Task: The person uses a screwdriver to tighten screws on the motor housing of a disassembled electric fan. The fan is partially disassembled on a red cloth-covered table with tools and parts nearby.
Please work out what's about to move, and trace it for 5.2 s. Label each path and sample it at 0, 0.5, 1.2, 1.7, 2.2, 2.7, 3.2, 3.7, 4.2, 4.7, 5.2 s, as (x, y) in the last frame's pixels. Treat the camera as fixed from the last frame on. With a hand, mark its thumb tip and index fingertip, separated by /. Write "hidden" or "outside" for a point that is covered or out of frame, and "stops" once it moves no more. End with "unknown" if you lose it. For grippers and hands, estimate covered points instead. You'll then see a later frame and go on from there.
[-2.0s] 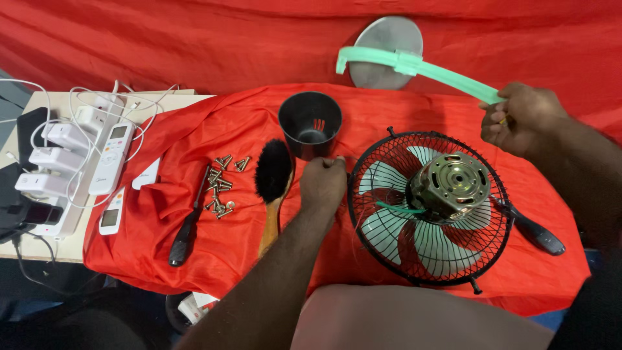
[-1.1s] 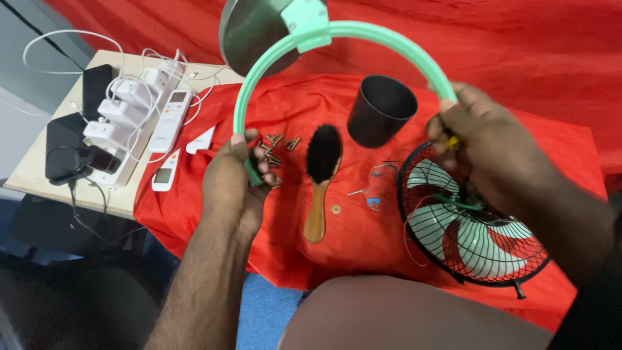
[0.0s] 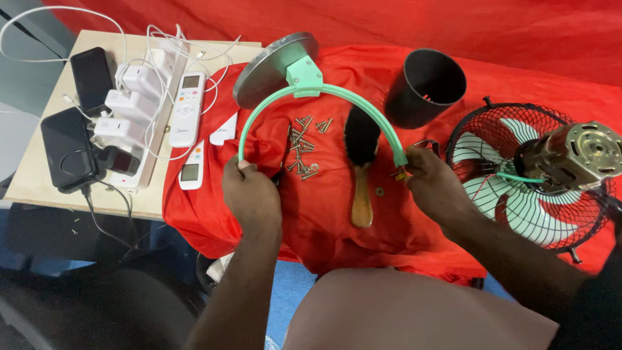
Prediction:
small metal bracket: (428, 146) (428, 146) (428, 146) (425, 144) (419, 144) (359, 162) (361, 175) hidden hidden hidden hidden
left hand: (243, 161)/(241, 157) (354, 177)/(344, 167) (362, 196)/(344, 178) (358, 192)/(346, 182) (372, 174)/(359, 171) (365, 161)/(369, 165) (370, 176)/(374, 162) (371, 173)/(375, 171) (419, 157)/(411, 162) (412, 172)/(410, 168) (420, 169)/(419, 168)
right hand: (408, 182)/(401, 154) (407, 217)/(414, 191) (407, 191)/(421, 159) (395, 175)/(418, 147) (421, 188)/(418, 154) (395, 204)/(382, 183) (403, 172)/(400, 165) (400, 177)/(414, 171) (435, 216)/(417, 224) (474, 235)/(468, 229) (520, 216)/(509, 222)

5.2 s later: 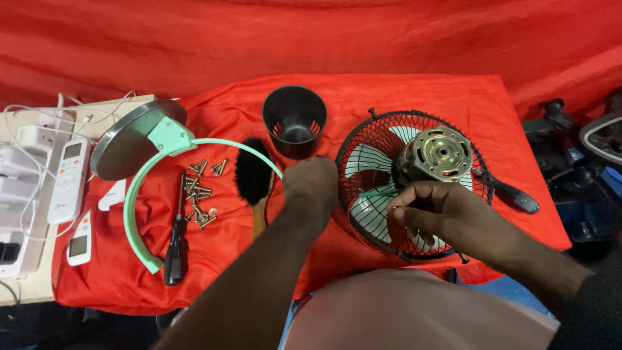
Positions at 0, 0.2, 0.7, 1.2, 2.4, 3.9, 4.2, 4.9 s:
small metal bracket: hidden hidden hidden hidden (422, 136) (454, 120) stops
long silver screw: hidden hidden hidden hidden (491, 126) (459, 107) (477, 111) (452, 111)
left hand: (322, 182)/(323, 181) (318, 180)/(321, 179) (310, 181)/(309, 179) (305, 170)/(302, 170) (446, 130)/(444, 132) (460, 129)/(446, 117) stops
right hand: (395, 212)/(391, 219) (401, 218)/(396, 221) (413, 218)/(406, 221) (422, 221)/(409, 221) (502, 135)/(486, 149) (478, 98)/(458, 102) (481, 92)/(462, 108) (462, 104)/(462, 111)

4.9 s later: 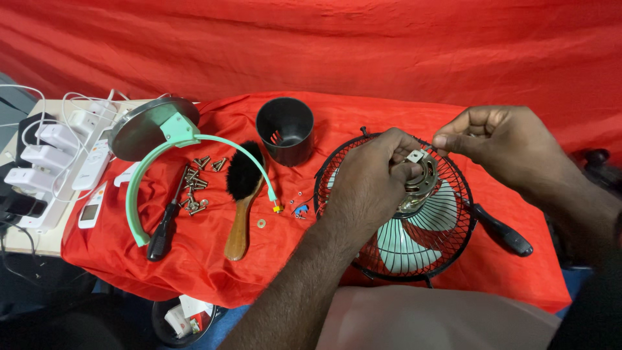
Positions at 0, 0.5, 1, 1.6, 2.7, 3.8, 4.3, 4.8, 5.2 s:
small metal bracket: (413, 157) (411, 155) (410, 155) (410, 155) (409, 156) (409, 156) (408, 157) (406, 168) (398, 168)
long silver screw: (431, 147) (424, 151) (423, 152) hidden hidden (423, 142) (419, 148) hidden hidden
long silver screw: hidden (465, 129) (461, 135) (457, 143) (456, 144) (455, 145) (454, 145) (453, 158) hidden
left hand: (422, 166)/(413, 155) (420, 163)/(412, 149) (419, 166)/(409, 150) (417, 166)/(414, 150) (418, 165)/(414, 152) (416, 165)/(410, 152) (412, 169)/(408, 156) (408, 183)/(402, 164) (399, 183)/(396, 163)
right hand: (441, 141)/(443, 148) (424, 141)/(436, 150) (423, 136)/(424, 144) (424, 145)/(424, 144) (426, 150)/(423, 143) (425, 148)/(423, 140) (429, 147)/(419, 145) (426, 155)/(419, 158) (418, 159)/(420, 164)

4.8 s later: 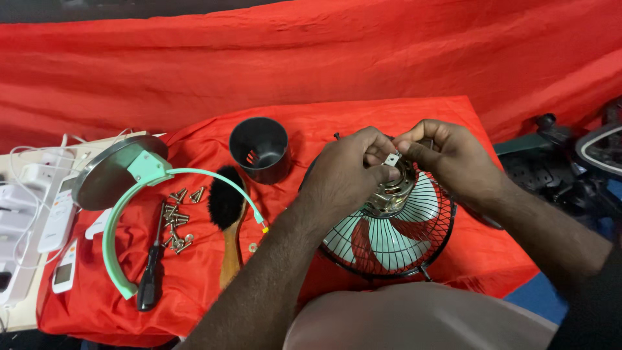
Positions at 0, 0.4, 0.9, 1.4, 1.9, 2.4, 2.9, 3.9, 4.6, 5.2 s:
small metal bracket: (391, 161) (384, 163) (378, 165) (381, 165) (381, 164) (380, 165) (379, 165) (380, 167) (376, 173) (375, 174)
long silver screw: (431, 145) hidden hidden hidden hidden hidden hidden hidden hidden (391, 189)
left hand: (395, 176)/(386, 158) (387, 178)/(380, 159) (381, 176)/(376, 159) (383, 177)/(378, 159) (385, 175)/(380, 157) (383, 176)/(378, 162) (383, 175)/(379, 161) (385, 178)/(381, 158) (356, 196)/(352, 169) (362, 196)/(359, 178)
right hand: (406, 146)/(401, 150) (399, 151)/(401, 155) (399, 157)/(396, 156) (397, 153)/(394, 152) (401, 154)/(398, 156) (402, 150)/(399, 153) (400, 155)/(396, 158) (432, 165)/(425, 158) (418, 209)/(411, 205) (402, 196)/(404, 201)

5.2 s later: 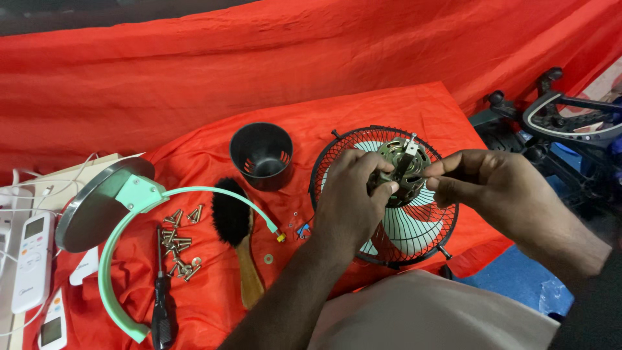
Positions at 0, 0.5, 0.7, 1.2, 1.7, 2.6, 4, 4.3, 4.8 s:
long silver screw: (419, 176) (406, 173) (397, 176) hidden hidden hidden hidden hidden hidden
right hand: (433, 181)/(433, 186) (417, 176)/(419, 163) (409, 181)/(411, 167) (407, 179)/(408, 163) (401, 177)/(416, 171) (402, 179)/(405, 168) (399, 181)/(409, 162) (400, 182)/(411, 170) (400, 186)/(414, 171)

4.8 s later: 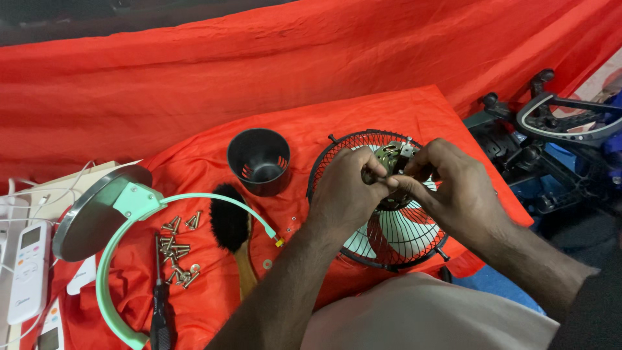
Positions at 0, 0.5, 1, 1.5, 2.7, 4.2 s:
black-handled screwdriver: hidden hidden hidden (465, 182) (526, 93) (484, 81)
left hand: (397, 188)/(379, 177) (399, 187)/(380, 179) (396, 189)/(380, 178) (395, 186)/(381, 176) (401, 180)/(391, 172) (398, 178)/(392, 175)
right hand: (396, 186)/(410, 170) (396, 186)/(409, 171) (400, 187)/(408, 173) (460, 157)/(470, 159) (567, 60)/(543, 61) (526, 36)/(515, 40)

